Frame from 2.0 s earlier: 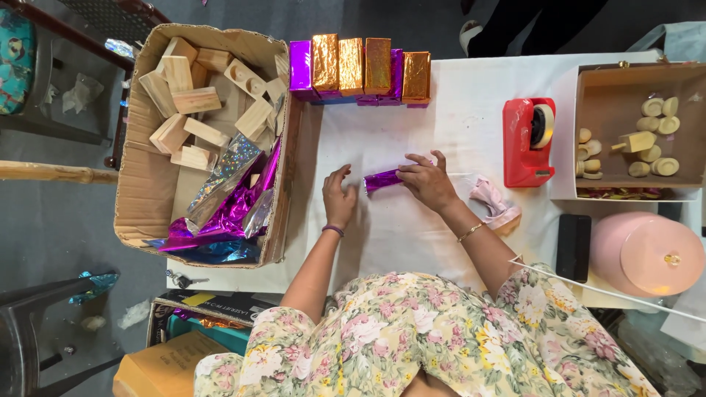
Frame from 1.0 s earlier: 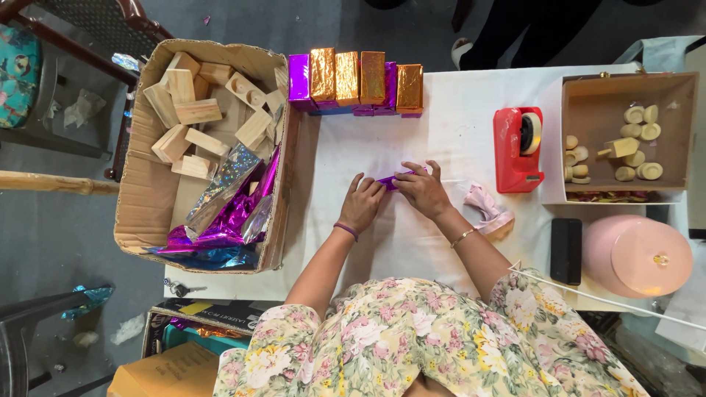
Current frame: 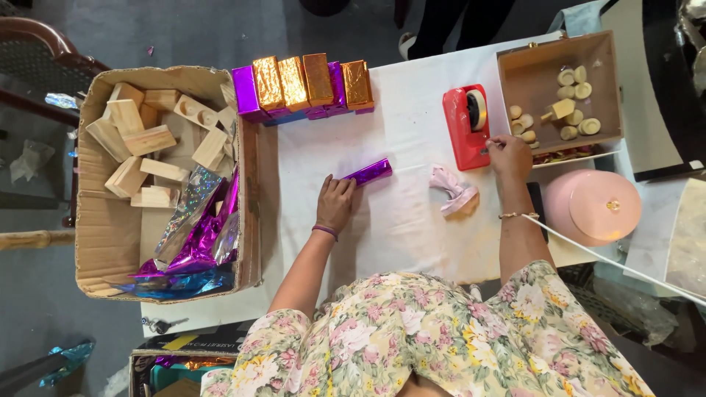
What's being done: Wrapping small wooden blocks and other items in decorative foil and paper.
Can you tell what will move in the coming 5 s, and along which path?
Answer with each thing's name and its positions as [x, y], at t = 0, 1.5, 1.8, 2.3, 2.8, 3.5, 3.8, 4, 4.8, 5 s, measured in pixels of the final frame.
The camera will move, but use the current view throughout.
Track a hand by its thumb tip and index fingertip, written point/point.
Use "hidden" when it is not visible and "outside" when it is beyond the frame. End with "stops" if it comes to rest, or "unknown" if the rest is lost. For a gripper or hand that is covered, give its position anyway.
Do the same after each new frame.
right hand: [487, 141]/[492, 140] [490, 153]/[500, 145] [490, 154]/[496, 151] [478, 167]/[479, 165] [377, 180]/[380, 171] [364, 173]/[373, 160] [365, 174]/[373, 161] [366, 175]/[376, 161] [368, 176]/[379, 172] [370, 177]/[380, 173]

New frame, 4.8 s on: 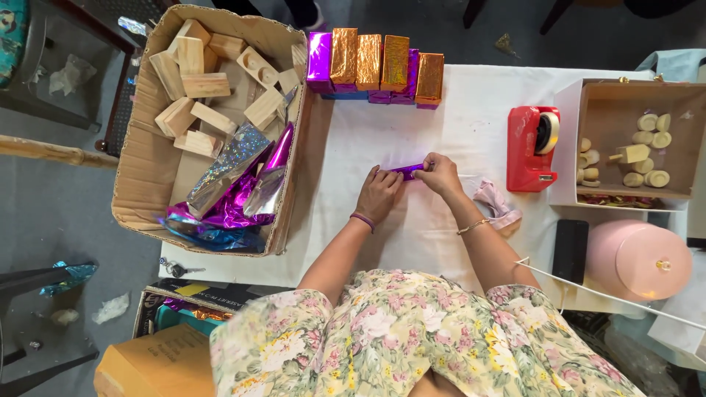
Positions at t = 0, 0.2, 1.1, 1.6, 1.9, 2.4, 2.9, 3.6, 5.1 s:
wooden block in purple foil: [407, 172] [407, 172] [406, 171] [411, 170] [415, 171] [434, 180] [442, 184] [441, 183] [430, 199]
left hand: [396, 186]/[401, 173] [395, 186]/[401, 173] [395, 185]/[400, 172] [395, 185]/[401, 172] [408, 185]/[407, 165] [426, 192]/[416, 172] [427, 180]/[426, 180] [430, 182]/[436, 177] [429, 185]/[432, 177]
right hand: [415, 173]/[427, 171] [416, 174]/[428, 173] [409, 171]/[427, 171] [413, 170]/[431, 184] [441, 183]/[452, 196] [438, 197]/[460, 173] [441, 199]/[465, 185] [443, 202]/[460, 185] [438, 213]/[447, 183]

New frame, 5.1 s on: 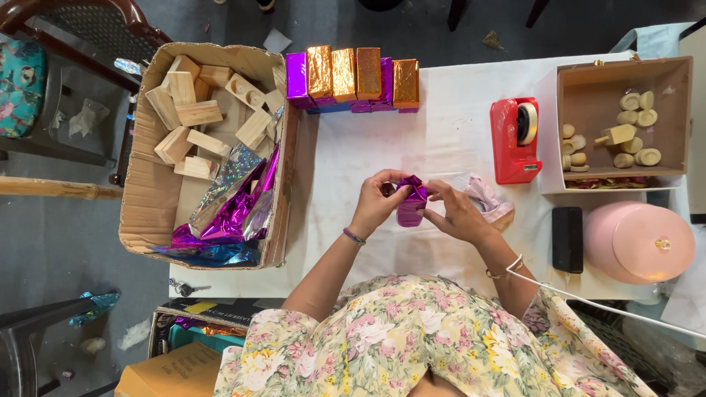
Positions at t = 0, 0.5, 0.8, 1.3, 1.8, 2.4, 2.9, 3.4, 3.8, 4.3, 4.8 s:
left hand: [409, 188]/[411, 180] [414, 195]/[414, 174] [410, 189]/[411, 172] [406, 188]/[412, 182] [415, 192]/[419, 187] [421, 202]/[419, 169] [408, 186]/[414, 177] [411, 188]/[409, 174] [409, 189]/[398, 182] [411, 188]/[401, 179] [412, 194]/[408, 171]
right hand: [421, 214]/[425, 184] [425, 210]/[420, 185] [424, 211]/[418, 188] [424, 211]/[420, 184] [428, 208]/[425, 174] [435, 203]/[433, 179] [432, 208]/[440, 178] [423, 216]/[423, 192] [423, 217]/[431, 191] [422, 214]/[419, 185] [422, 216]/[432, 183]

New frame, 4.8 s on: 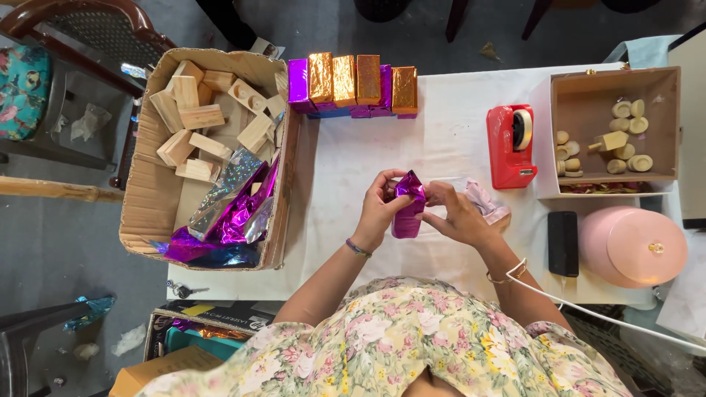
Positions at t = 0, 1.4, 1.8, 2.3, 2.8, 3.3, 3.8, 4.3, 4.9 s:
wooden block in purple foil: [408, 206] [416, 204] [417, 198] [407, 188] [406, 191] [410, 194] [412, 191] [408, 185] [408, 185]
left hand: [409, 197]/[406, 174] [421, 216]/[417, 203] [418, 212]/[422, 194] [408, 206]/[416, 195] [411, 215]/[423, 205] [414, 213]/[424, 202] stops
right hand: [419, 218]/[429, 186] [426, 214]/[421, 192] [427, 211]/[428, 191] [521, 168]/[526, 164] [522, 162]/[526, 162] [527, 174]/[530, 170] [531, 188]/[536, 185] [457, 205]/[466, 187] [434, 204]/[454, 190]

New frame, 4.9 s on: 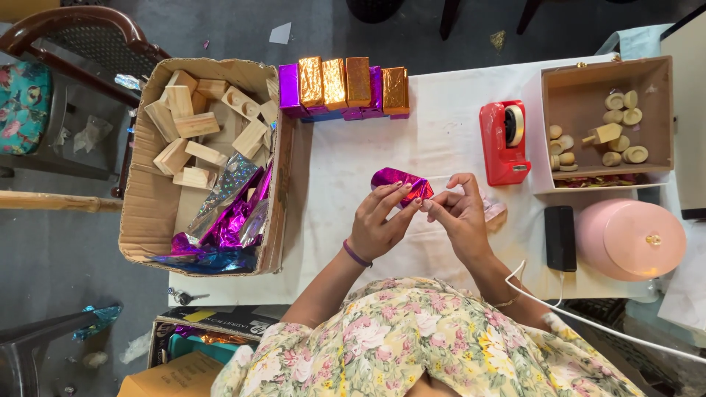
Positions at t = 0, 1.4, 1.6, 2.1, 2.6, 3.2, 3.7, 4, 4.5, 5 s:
left hand: [409, 208]/[418, 200] [365, 173]/[345, 154] [367, 180]/[360, 170] [383, 198]/[387, 179] [390, 194]/[390, 190] [394, 195]/[396, 191] [397, 198]/[401, 188] [398, 195]/[398, 189] [398, 191]/[396, 190] [403, 213]/[400, 195]
right hand: [430, 204]/[450, 189] [423, 218]/[452, 162] [400, 216]/[439, 165] [405, 203]/[407, 183] [403, 203]/[414, 184] [414, 197]/[410, 193] [412, 198]/[407, 189] [413, 197]/[410, 192] [412, 192]/[413, 189] [413, 198]/[413, 194]

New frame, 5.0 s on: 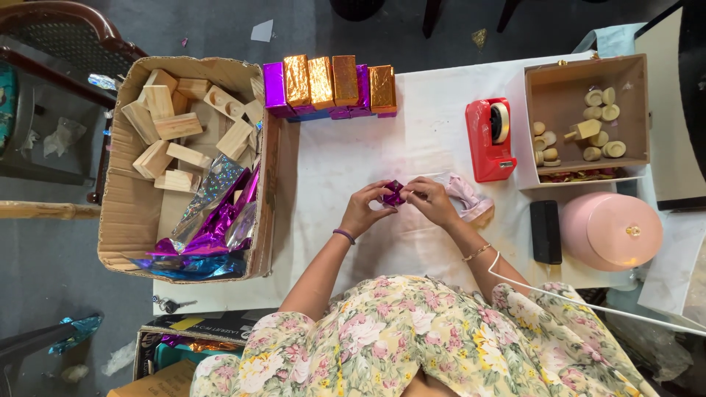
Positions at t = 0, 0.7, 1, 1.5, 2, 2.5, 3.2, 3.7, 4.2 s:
left hand: [394, 211]/[391, 193] [391, 195]/[386, 174] [390, 194]/[390, 185] [391, 197]/[392, 183] [389, 196]/[391, 184] [388, 193]/[391, 187] [388, 191]/[390, 191] [391, 198]/[386, 178] [387, 196]/[386, 186]
right hand: [404, 195]/[403, 191] [402, 197]/[403, 165] [401, 197]/[402, 180] [402, 196]/[401, 189] [400, 198]/[403, 172] [401, 196]/[398, 187] [403, 195]/[400, 190] [403, 197]/[403, 181] [450, 167]/[450, 163]

